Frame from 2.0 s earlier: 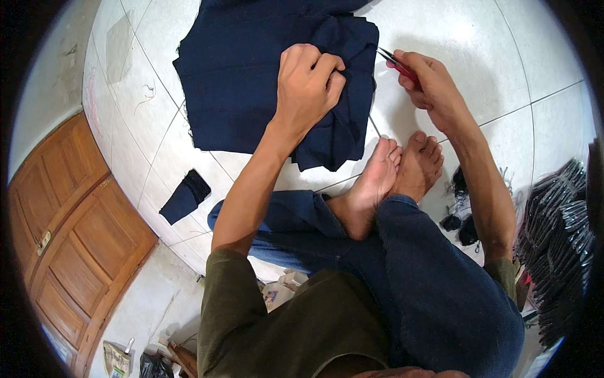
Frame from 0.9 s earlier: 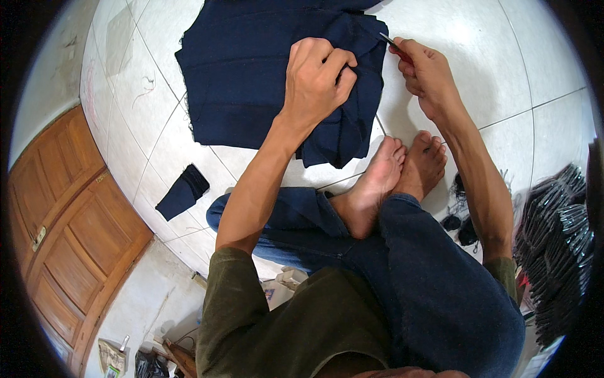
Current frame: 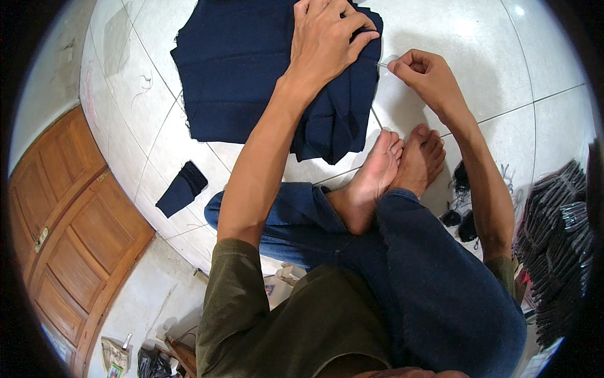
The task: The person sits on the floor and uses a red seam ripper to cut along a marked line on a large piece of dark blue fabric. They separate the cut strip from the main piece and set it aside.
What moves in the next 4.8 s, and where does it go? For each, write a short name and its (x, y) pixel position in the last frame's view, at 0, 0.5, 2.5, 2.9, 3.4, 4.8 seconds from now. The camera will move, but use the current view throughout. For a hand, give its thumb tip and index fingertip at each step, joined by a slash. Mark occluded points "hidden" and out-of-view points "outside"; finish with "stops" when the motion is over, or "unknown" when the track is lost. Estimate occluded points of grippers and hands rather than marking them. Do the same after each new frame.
red-handled thread snips: (390, 66) (387, 65) (390, 121) (390, 119) (412, 114) (373, 135)
stack of large dark blue fabric pieces: (274, 66) (272, 69) (269, 77) (271, 77) (274, 77) (270, 86)
left hand: (374, 33)/(367, 27) (374, 35)/(366, 27) (378, 93)/(366, 76) unknown
right hand: (390, 67)/(398, 73) (388, 66)/(396, 73) (378, 120)/(385, 118) (380, 118)/(385, 118) (412, 114)/(415, 115) (365, 141)/(373, 132)

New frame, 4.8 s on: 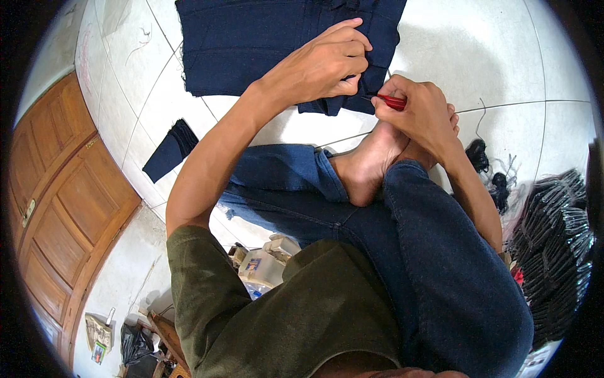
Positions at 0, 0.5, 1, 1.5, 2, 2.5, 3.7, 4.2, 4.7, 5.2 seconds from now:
red-handled thread snips: (387, 100) (386, 100) (384, 102) (422, 76) (399, 75) (391, 74) (433, 39) (427, 34) (408, 23) (406, 21)
left hand: (355, 76)/(353, 72) (355, 75)/(354, 72) (355, 75)/(355, 71) (350, 114)/(348, 108) (350, 111)/(355, 109) (353, 114)/(357, 109) (388, 56)/(379, 37) (384, 50)/(382, 37) unknown
right hand: (378, 104)/(387, 97) (377, 105)/(387, 97) (377, 106)/(387, 99) (424, 72)/(426, 78) (401, 71)/(408, 81) (393, 71)/(402, 82) (437, 34)/(430, 48) (431, 29)/(427, 45) (411, 19)/(415, 33) (409, 18)/(415, 30)

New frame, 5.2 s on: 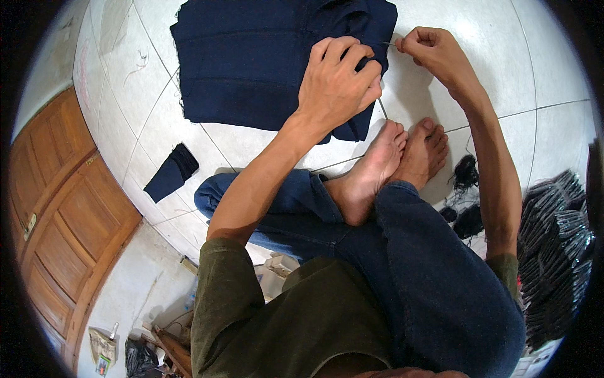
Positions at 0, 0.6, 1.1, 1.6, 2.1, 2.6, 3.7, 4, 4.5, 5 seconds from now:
red-handled thread snips: (394, 44) (433, 38) (406, 40) (401, 32) (423, 31) (402, 55) (395, 55) (397, 56) (433, 72) (425, 83)
left hand: (374, 79)/(371, 72) (366, 43)/(367, 31) (345, 38)/(347, 37) (344, 39)/(347, 37) (361, 28)/(378, 8) (389, 26)/(382, 15) (388, 24)/(382, 14) (390, 25)/(386, 13) (367, 72)/(389, 60) (374, 86)/(375, 67)
right hand: (397, 42)/(403, 52) (435, 34)/(428, 44) (409, 27)/(400, 44) (399, 20)/(390, 34) (426, 22)/(410, 34) (405, 55)/(408, 65) (396, 55)/(405, 62) (400, 54)/(408, 60) (436, 69)/(433, 78) (426, 80)/(424, 86)

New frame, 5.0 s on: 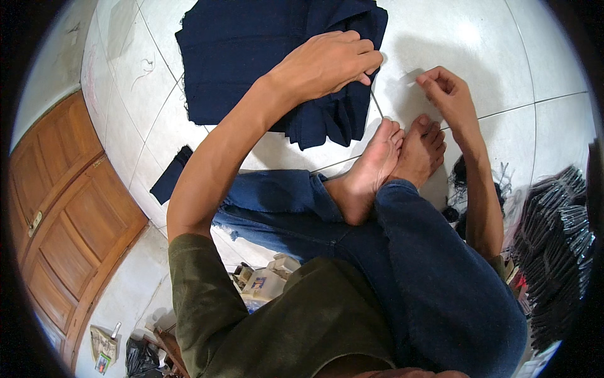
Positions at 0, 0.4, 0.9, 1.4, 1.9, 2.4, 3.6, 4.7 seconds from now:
red-handled thread snips: (419, 80) (393, 109) (389, 109) (410, 99) (386, 121) (378, 122) (384, 97) (375, 100)
left hand: (367, 84)/(367, 67) (373, 91)/(367, 70) (372, 88)/(368, 68) (346, 126)/(352, 106) (342, 104)/(340, 99) (342, 102)/(343, 97) (340, 144)/(344, 138) (344, 143)/(348, 138)
right hand: (419, 77)/(419, 84) (380, 108)/(389, 106) (378, 109)/(385, 108) (412, 102)/(415, 104) (375, 127)/(384, 119) (369, 128)/(377, 120) (386, 96)/(394, 104) (379, 99)/(389, 105)

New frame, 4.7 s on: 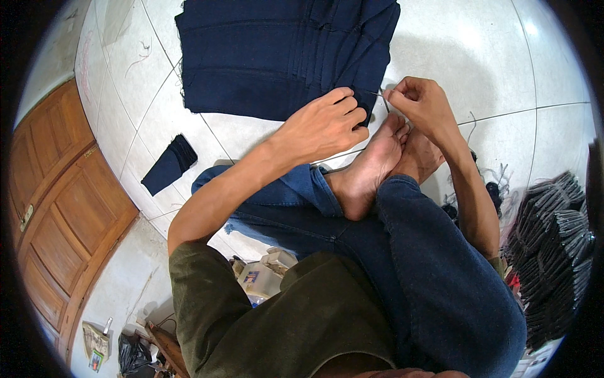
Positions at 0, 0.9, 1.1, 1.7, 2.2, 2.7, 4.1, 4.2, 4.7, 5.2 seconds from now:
red-handled thread snips: (382, 94) (383, 96) (384, 95) (430, 65) (406, 45) (396, 43) (408, 34) (407, 33) (405, 25) (413, 23)
left hand: (349, 136)/(353, 132) (347, 138)/(351, 131) (348, 138)/(352, 132) (382, 74)/(369, 57) (379, 66)/(371, 59) (378, 67)/(372, 64) (354, 33)/(360, 30) (354, 33)/(360, 29) (354, 34)/(358, 30) (356, 31)/(362, 24)
right hand: (387, 94)/(396, 100) (387, 95)/(394, 103) (387, 94)/(394, 102) (431, 58)/(426, 72) (410, 42)/(413, 54) (398, 40)/(406, 54) (409, 22)/(398, 37) (408, 21)/(398, 36) (404, 15)/(395, 29) (412, 14)/(401, 26)

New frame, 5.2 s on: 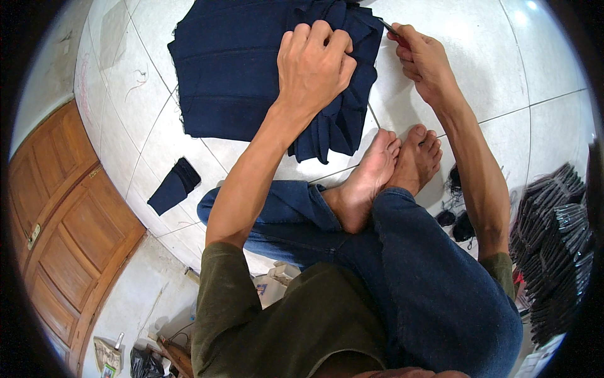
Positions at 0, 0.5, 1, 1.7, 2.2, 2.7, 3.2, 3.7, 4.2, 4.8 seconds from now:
red-handled thread snips: (397, 36) (398, 60) (382, 62) (382, 61) (382, 60) (381, 63) (410, 78) (391, 113) (384, 115) (402, 110)
stack of large dark blue fabric pieces: (271, 68) (270, 63) (270, 63) (270, 64) (270, 65) (270, 65) (269, 56) (266, 62) (263, 66) (273, 72)
left hand: (341, 51)/(346, 44) (371, 43)/(368, 31) unknown
right hand: (395, 27)/(386, 40) (401, 58)/(402, 68) (383, 64)/(392, 70) (382, 61)/(391, 68) (381, 61)/(391, 66) (383, 63)/(392, 68) (413, 78)/(414, 87) (382, 115)/(389, 112) (374, 116)/(382, 114) (401, 109)/(407, 110)

